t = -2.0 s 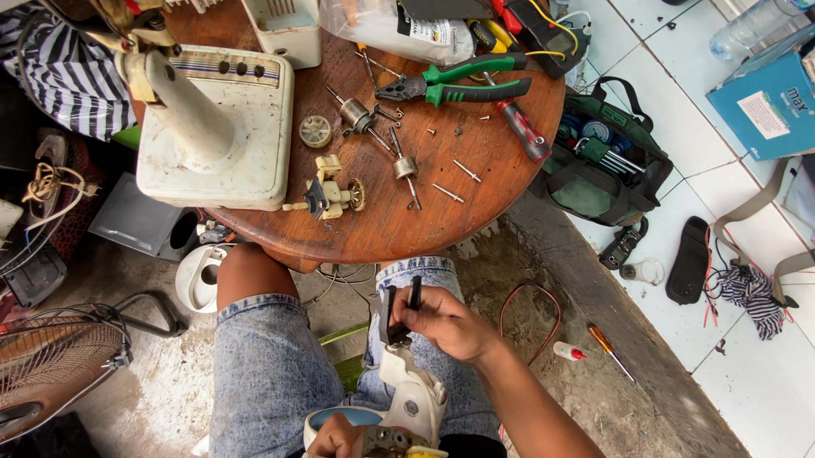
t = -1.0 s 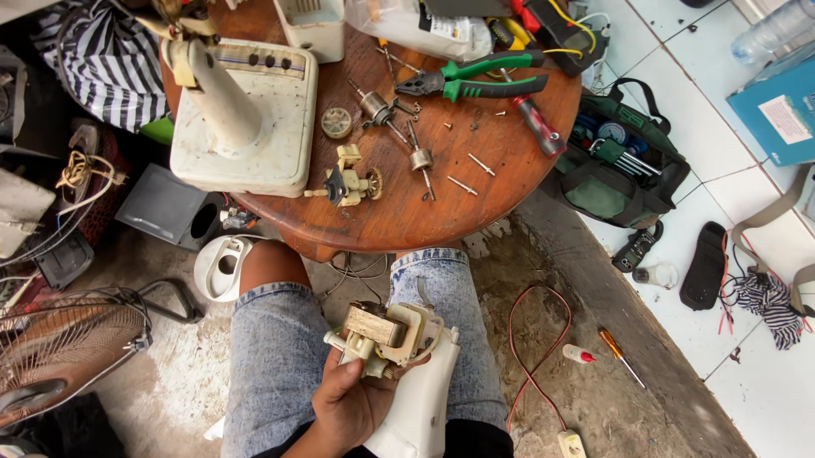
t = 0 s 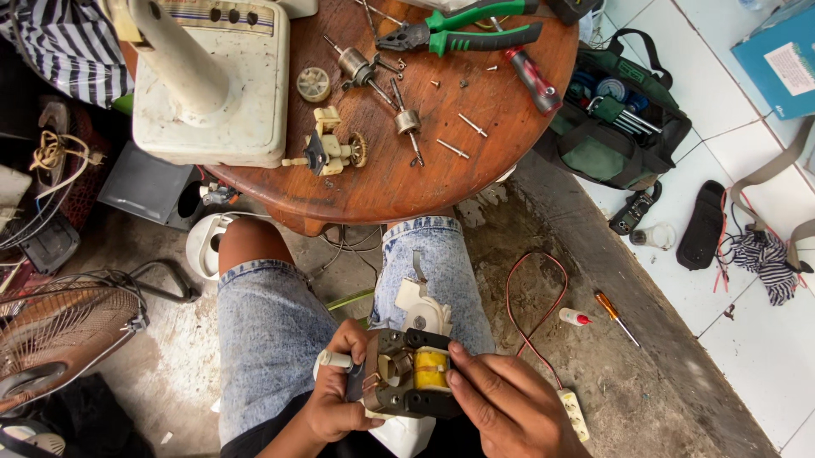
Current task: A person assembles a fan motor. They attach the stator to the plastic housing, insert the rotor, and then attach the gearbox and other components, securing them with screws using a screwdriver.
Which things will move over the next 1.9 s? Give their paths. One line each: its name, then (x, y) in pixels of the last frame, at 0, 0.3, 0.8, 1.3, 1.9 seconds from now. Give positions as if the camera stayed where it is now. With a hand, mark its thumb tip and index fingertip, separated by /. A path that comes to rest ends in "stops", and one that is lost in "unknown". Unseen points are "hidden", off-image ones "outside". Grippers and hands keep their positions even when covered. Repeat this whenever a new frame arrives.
motor stator with yellow coil: (401, 373) (401, 375) (407, 384) (419, 392) (389, 354)
black bracket with metal pin: (430, 388) (433, 390) (439, 391) (463, 400) (414, 378)
left hand: (381, 414)/(355, 363) (384, 437)/(388, 323) (391, 441)/(391, 343) (408, 439)/(400, 356) (344, 335)/(337, 294)
right hand: (482, 411)/(454, 378) (470, 405)/(457, 379) (446, 432)/(436, 405) (447, 437)/(428, 349) (391, 388)/(421, 315)

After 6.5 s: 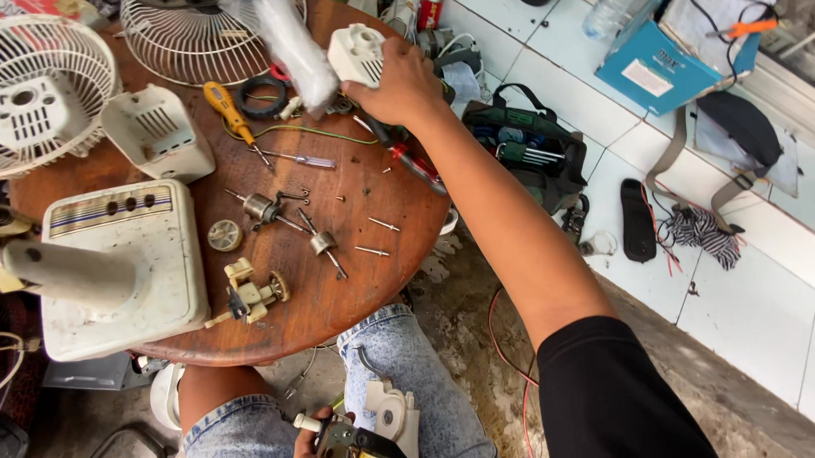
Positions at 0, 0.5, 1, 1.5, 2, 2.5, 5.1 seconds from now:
white vented motor cover: (358, 55) (355, 61) (381, 82) stops
right hand: (344, 82)/(391, 44) (392, 53)/(387, 42) (494, 306)/(492, 340) (515, 421)/(513, 429) (518, 438)/(517, 447) (515, 435)/(521, 449) (326, 96)/(311, 101)

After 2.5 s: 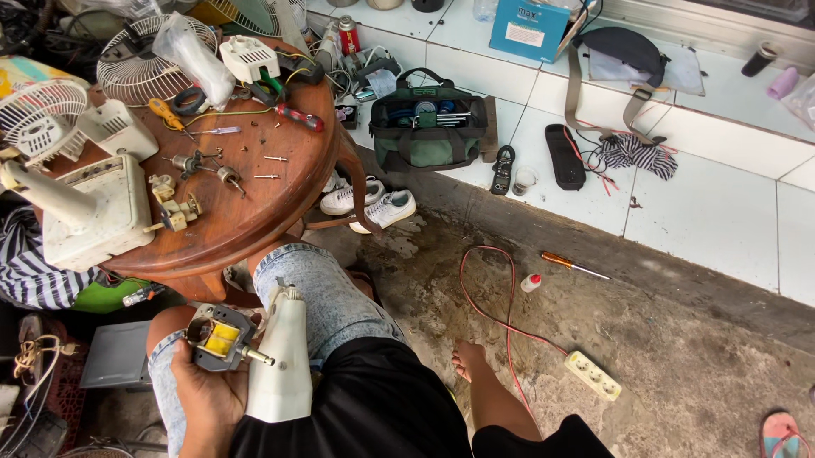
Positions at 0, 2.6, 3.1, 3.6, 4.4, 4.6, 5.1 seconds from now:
motor stator with yellow coil: (218, 337) hidden hidden (209, 297) (213, 306) (198, 300) (212, 304)
black bracket with metal pin: (239, 346) hidden hidden (226, 297) (216, 305) (216, 304) (227, 314)
right hand: (454, 339)/(458, 347) (214, 79)/(207, 86) (222, 105)/(230, 101) (157, 194)/(154, 197) (191, 271)/(202, 276) (200, 274)/(204, 275) (228, 286)/(252, 288)

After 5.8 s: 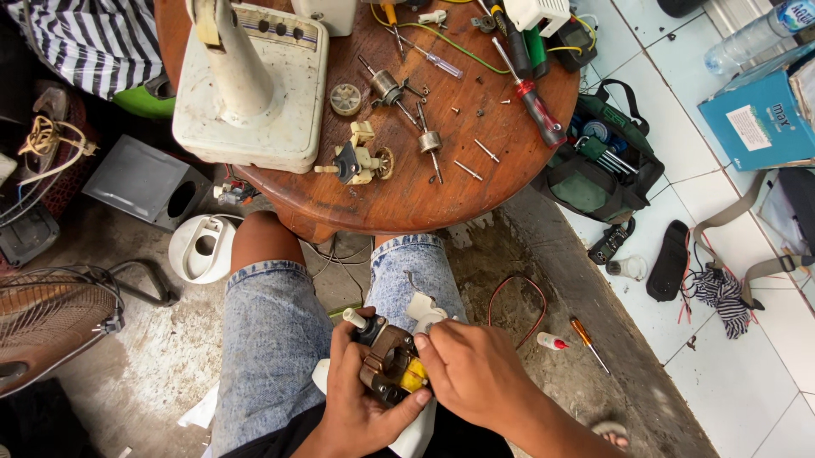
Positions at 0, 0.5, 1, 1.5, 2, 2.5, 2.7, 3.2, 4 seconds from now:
right hand: (420, 342)/(440, 360) (415, 337)/(439, 359) (423, 344)/(441, 357) (430, 346)/(432, 341) (432, 345)/(425, 338) (429, 350)/(440, 350) (434, 349)/(438, 345) (428, 355)/(439, 354) (431, 354)/(442, 358)

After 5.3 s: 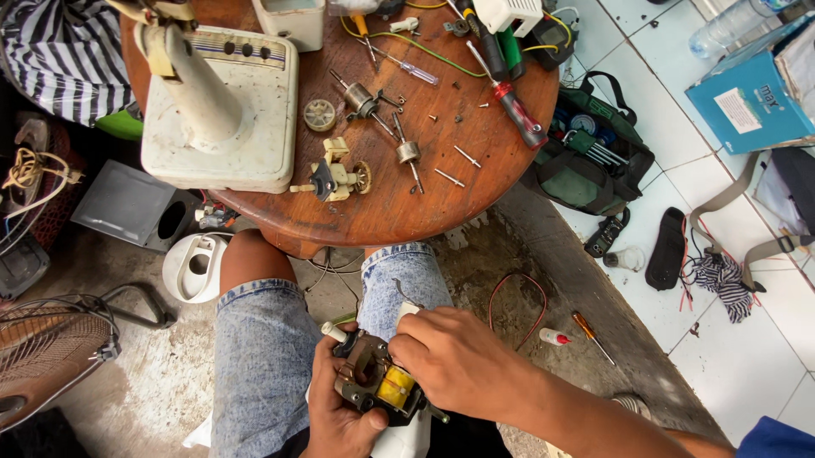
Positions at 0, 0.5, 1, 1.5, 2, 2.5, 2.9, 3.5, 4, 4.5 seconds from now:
motor stator with yellow coil: (377, 377) (377, 375) (375, 379) (370, 369) (370, 370) (365, 361) (354, 355) (350, 356) (357, 362) (351, 371)
black bracket with metal pin: (411, 407) (413, 395) (414, 397) (438, 390) (478, 159) (449, 122) (442, 174) (428, 270) (414, 372) (379, 389)
left hand: (379, 416)/(367, 370) (389, 427)/(366, 369) (330, 397)/(366, 377) (323, 377)/(352, 373) (324, 373)/(356, 378) (321, 343)/(341, 343) (347, 355)/(352, 362) (356, 364)/(334, 344) (338, 371)/(334, 341) (315, 367)/(334, 340)
right hand: (404, 352)/(410, 360) (392, 443)/(398, 336) (390, 424)/(403, 347) (446, 392)/(420, 334) (486, 134)/(485, 122) (443, 79)/(441, 84) (355, 357)/(366, 322) (367, 433)/(374, 350) (377, 399)/(409, 325) (350, 392)/(359, 343)

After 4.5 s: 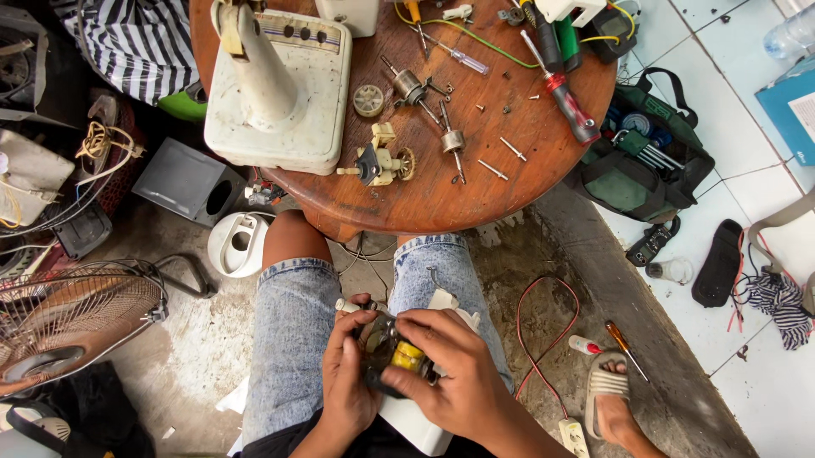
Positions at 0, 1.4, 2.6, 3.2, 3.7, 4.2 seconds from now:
black bracket with metal pin: (414, 369) (415, 348) stops
left hand: (353, 342)/(371, 319) (397, 370)/(403, 351) stops
right hand: (387, 368)/(398, 323) (439, 319)/(430, 314) (432, 318)/(427, 327) (429, 319)/(429, 316) (422, 322)/(430, 317) (434, 344)/(423, 347)

